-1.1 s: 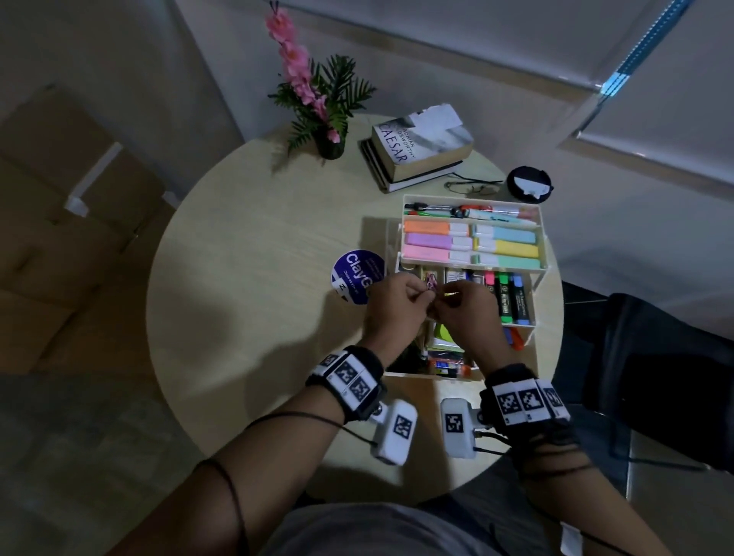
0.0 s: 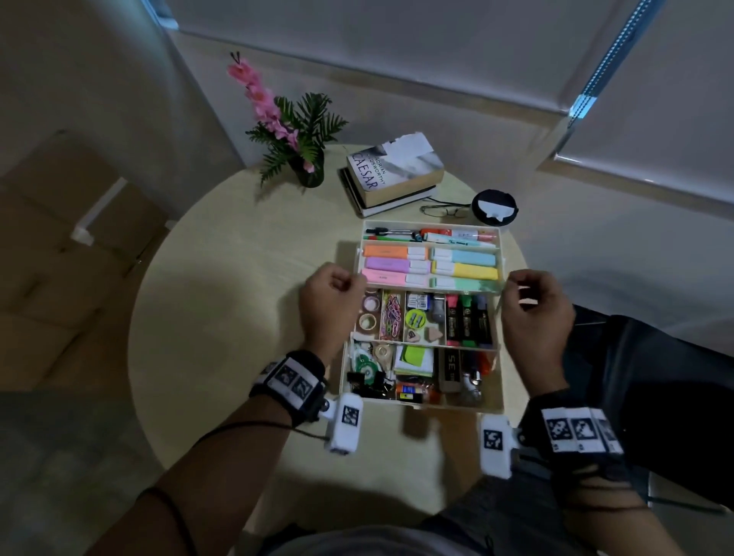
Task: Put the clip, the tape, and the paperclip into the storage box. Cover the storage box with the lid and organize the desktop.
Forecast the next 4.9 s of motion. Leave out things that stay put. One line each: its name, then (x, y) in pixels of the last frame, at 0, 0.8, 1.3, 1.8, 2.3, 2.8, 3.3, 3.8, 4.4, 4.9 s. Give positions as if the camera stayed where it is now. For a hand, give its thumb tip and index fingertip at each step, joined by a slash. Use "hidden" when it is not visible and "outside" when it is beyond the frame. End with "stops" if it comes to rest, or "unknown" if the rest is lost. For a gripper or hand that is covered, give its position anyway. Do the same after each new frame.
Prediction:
clear plastic storage box with hinged lid and tiered trays: (427, 315) (425, 314) (426, 326) (417, 322) (415, 329) (405, 322) (406, 335) stops
left hand: (357, 280)/(357, 288) (361, 229)/(352, 259) (359, 211)/(374, 256) (366, 218)/(376, 234) (364, 244)/(345, 240) (335, 273)/(341, 241) (326, 347)/(338, 315) (334, 396)/(315, 351) (402, 387)/(403, 383) (377, 379)/(415, 399)
right hand: (510, 285)/(510, 278) (501, 289)/(501, 280) (509, 315)/(505, 303) (504, 308)/(501, 297) (494, 342)/(499, 343) (473, 341)/(474, 347) (487, 355)/(483, 359) (474, 350)/(470, 351) stops

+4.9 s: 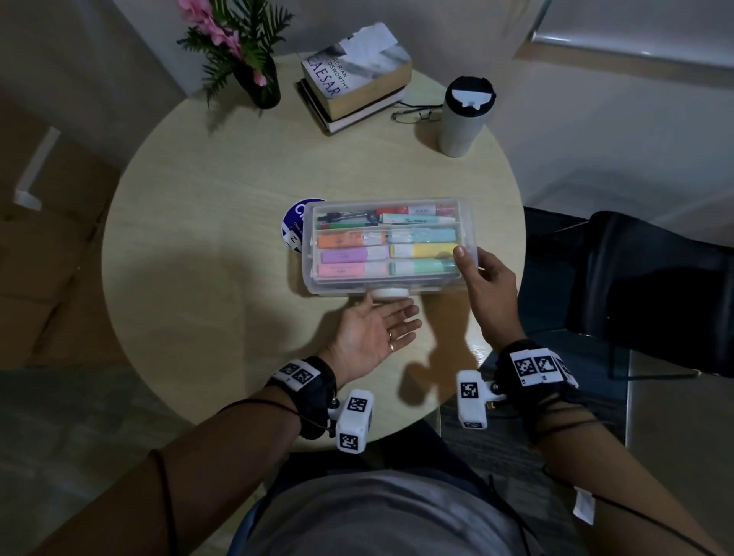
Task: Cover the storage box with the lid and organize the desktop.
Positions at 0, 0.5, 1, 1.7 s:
clear plastic storage box with hinged lid and tiered trays: (389, 246) (388, 247) (374, 197) (346, 147)
left hand: (367, 294)/(407, 308) (295, 276)/(311, 282) (317, 201)/(317, 178) (295, 146)/(293, 132)
right hand: (463, 247)/(455, 249) (455, 248)/(448, 249) (433, 203)/(429, 207) (397, 138)/(398, 151)

